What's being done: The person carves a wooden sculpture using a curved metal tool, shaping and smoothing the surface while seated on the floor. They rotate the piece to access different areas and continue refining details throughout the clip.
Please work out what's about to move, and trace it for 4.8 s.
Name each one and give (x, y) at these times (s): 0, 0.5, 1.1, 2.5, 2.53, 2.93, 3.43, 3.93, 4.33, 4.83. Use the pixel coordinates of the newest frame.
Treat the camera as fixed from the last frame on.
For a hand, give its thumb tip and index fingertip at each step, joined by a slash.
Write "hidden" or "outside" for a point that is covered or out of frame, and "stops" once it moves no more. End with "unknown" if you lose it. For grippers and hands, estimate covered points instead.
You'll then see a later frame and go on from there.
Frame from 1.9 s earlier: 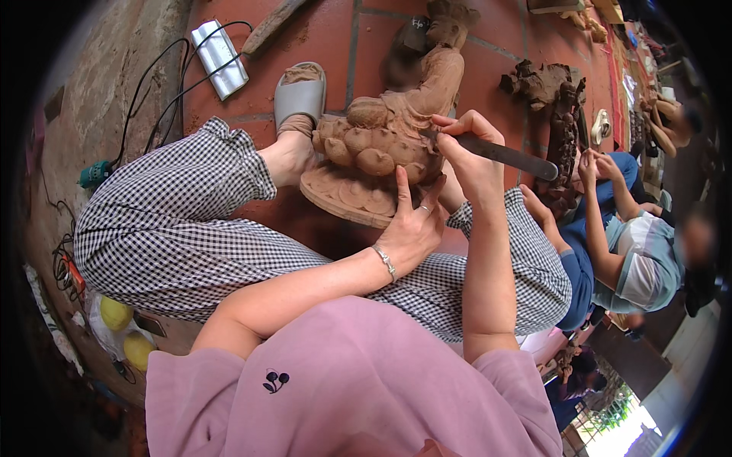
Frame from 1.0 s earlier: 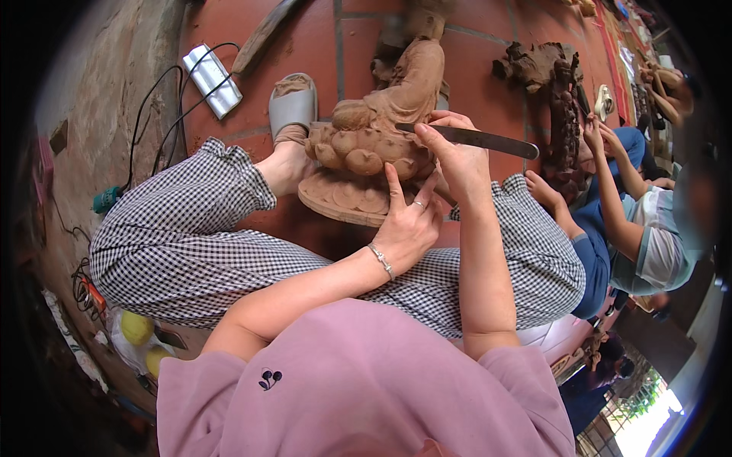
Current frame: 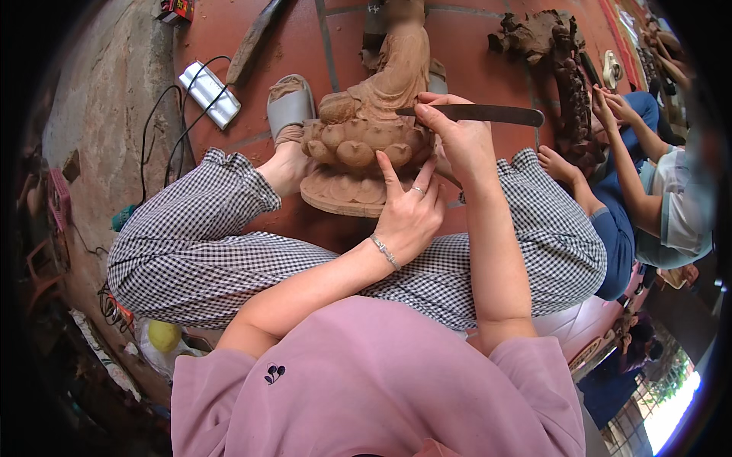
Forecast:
curved flat metal carving blade: (471, 112) (464, 113) (479, 106) (355, 42) (354, 42) (358, 46) (367, 34) (366, 55) (360, 53) (354, 47)
right hand: (416, 107)/(420, 107) (413, 107)/(421, 102) (418, 102)/(419, 103) (377, 98)/(377, 87) (379, 100)/(378, 89) (373, 95)/(375, 84) (374, 89)/(374, 80) (377, 106)/(372, 96) (374, 98)/(374, 90) (363, 91)/(370, 81)

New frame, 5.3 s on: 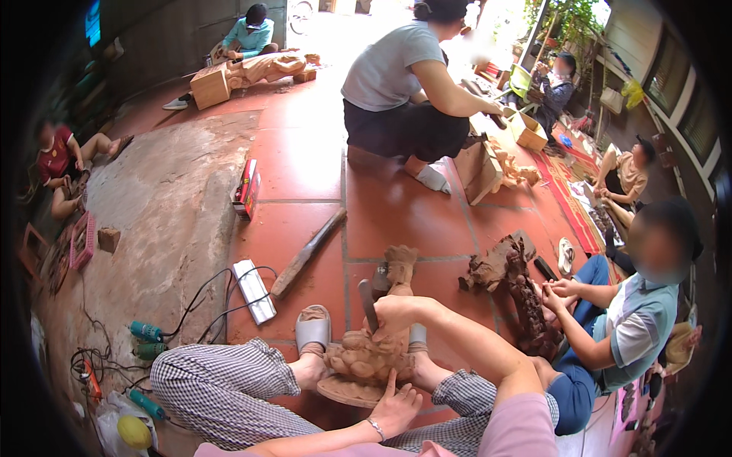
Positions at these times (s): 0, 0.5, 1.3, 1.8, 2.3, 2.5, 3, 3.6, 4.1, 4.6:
curved flat metal carving blade: (369, 308) (359, 311) (360, 319) (359, 307) (437, 288) (421, 314) (375, 305) (354, 328) (371, 333) (351, 328)
right hand: (374, 341)/(375, 331) (373, 339)/(371, 328) (374, 343)/(376, 332) (373, 338)/(375, 327) (405, 314)/(410, 311) (398, 336)/(401, 328) (386, 333)/(378, 328) (383, 336)/(376, 328) stops

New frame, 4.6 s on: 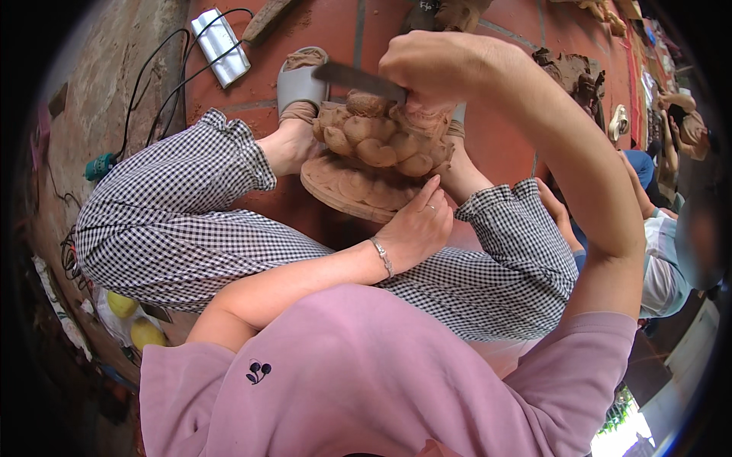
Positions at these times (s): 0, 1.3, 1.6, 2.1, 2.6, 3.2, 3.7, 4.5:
curved flat metal carving blade: (364, 80) (506, 146) (502, 146) (497, 146) (507, 151) (506, 145) (532, 156) (524, 130)
left hand: (438, 222)/(438, 213) (440, 228)/(456, 205) (444, 225)/(462, 202) (439, 229)/(450, 208) (433, 228)/(443, 207) (433, 228)/(444, 206) (437, 227)/(444, 211) (450, 248)/(431, 250)
right hand: (414, 105)/(407, 89) (446, 111)/(444, 116) (437, 113)/(442, 115) (440, 113)/(447, 115) (457, 109)/(453, 108) (447, 107)/(444, 111) (491, 110)/(498, 111) (482, 107)/(472, 109)

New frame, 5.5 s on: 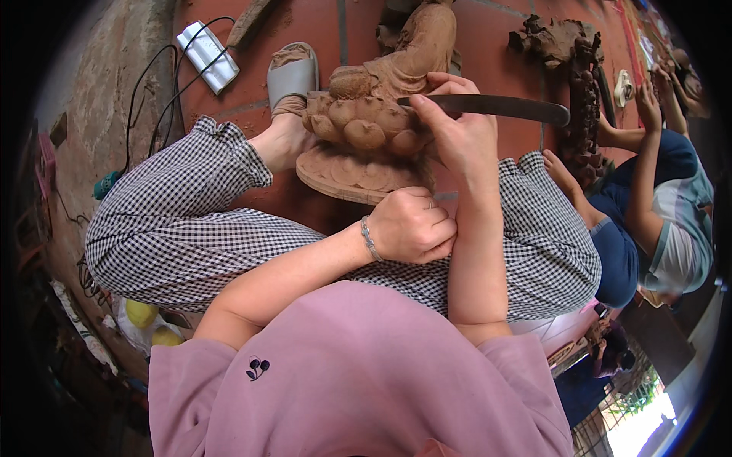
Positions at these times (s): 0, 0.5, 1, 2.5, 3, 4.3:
curved flat metal carving blade: (486, 104) (502, 110) (487, 105) (504, 110) (414, 105) (489, 105)
left hand: (446, 234)/(439, 231) (448, 230)/(436, 231) (445, 234)/(437, 230) (448, 232)/(437, 231) (431, 122)/(411, 104) (412, 122)/(408, 122)
right hand: (421, 99)/(429, 100) (434, 97)/(438, 96) (419, 97)/(432, 97) (437, 91)/(440, 91) (402, 197)/(408, 192) (420, 88)/(434, 86)

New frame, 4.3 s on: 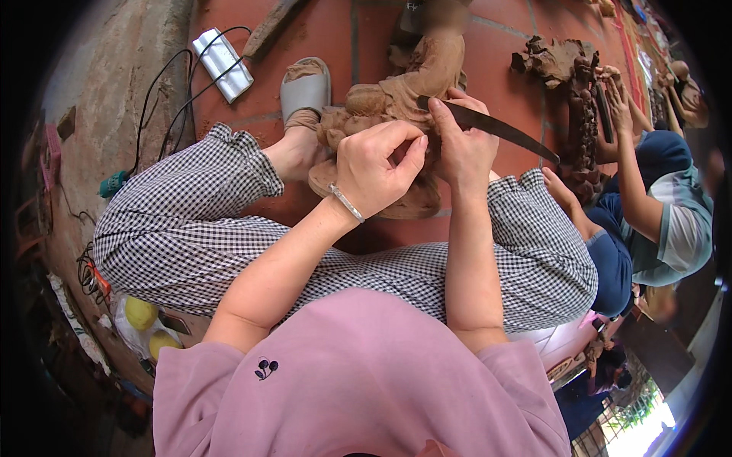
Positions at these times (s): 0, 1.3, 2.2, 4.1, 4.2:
curved flat metal carving blade: (492, 125) (504, 108) (431, 167) (402, 179) (409, 179)
left hand: (421, 140)/(417, 140) (419, 139)/(412, 140) (441, 163)/(451, 154) (418, 173)/(422, 176) (425, 174)/(428, 174)
right hand: (428, 108)/(441, 105) (451, 93)/(453, 100) (425, 130)/(437, 105) (415, 150)/(427, 123) (420, 147)/(431, 121)

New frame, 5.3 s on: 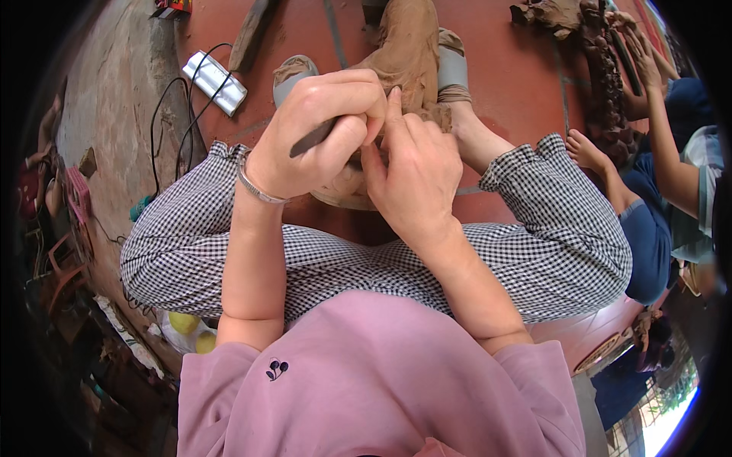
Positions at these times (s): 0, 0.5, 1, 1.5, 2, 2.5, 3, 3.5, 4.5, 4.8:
carved wooden statue on lotus base: (398, 91) (398, 91) (398, 91) (398, 91) (366, 112) stops
curved flat metal carving blade: (329, 128) (323, 83) (282, 90) (422, 184) (415, 28) (345, 42) (339, 32) (328, 93) (324, 54) (331, 38)
left hand: (354, 123)/(352, 132) (347, 98)/(333, 98) (309, 106)/(299, 106) (414, 213)/(424, 161) (405, 184)/(408, 175) (408, 186)/(409, 181) stops
right hand: (361, 146)/(390, 94) (336, 156)/(389, 88) (320, 163)/(371, 92) (396, 118)/(404, 90) (389, 85)/(384, 68) (377, 79)/(372, 63) (370, 70)/(373, 55) (375, 77)/(370, 73) (377, 74)/(384, 62) (367, 67)/(377, 56)

